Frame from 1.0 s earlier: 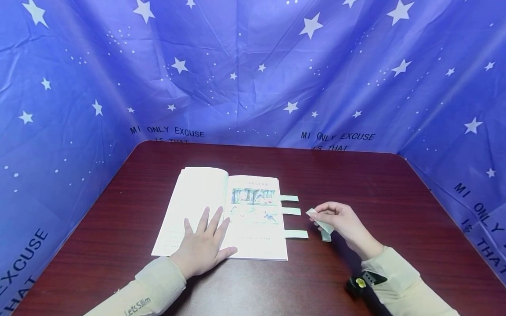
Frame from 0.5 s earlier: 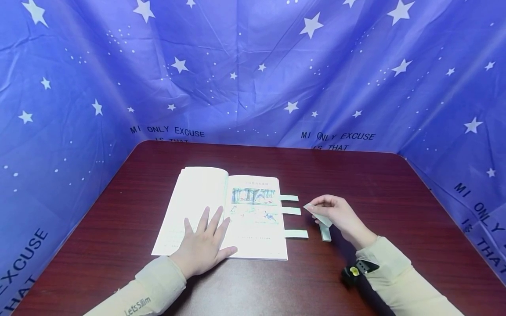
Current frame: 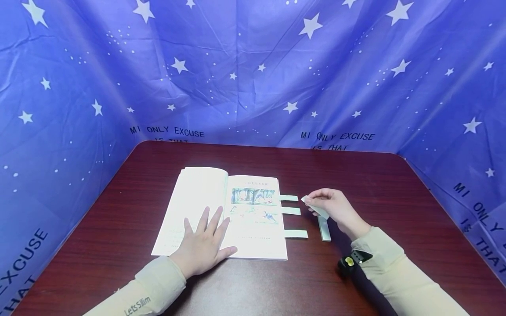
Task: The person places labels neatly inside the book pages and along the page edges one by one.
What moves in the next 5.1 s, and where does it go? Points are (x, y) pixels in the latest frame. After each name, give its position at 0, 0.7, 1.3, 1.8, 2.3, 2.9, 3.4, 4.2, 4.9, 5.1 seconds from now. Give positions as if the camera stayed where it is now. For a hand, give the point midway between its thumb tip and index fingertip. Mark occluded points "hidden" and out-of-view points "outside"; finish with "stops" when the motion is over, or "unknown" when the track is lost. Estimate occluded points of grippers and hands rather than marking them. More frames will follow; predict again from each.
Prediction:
pale green sticky label strip: (315, 207) (300, 193) (290, 187) (285, 185) (282, 187) stops
right hand: (312, 201) (302, 190) (294, 185) (288, 183) (285, 186) (285, 187) stops

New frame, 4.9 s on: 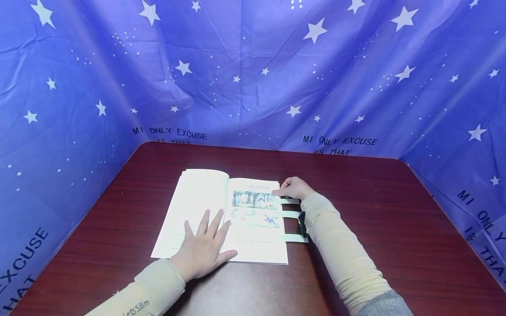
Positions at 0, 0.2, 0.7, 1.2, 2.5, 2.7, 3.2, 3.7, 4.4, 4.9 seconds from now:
right hand: (284, 193) (284, 193) (285, 191) (286, 191) (286, 193) (286, 192) (286, 192) (287, 192) (289, 191) (296, 183)

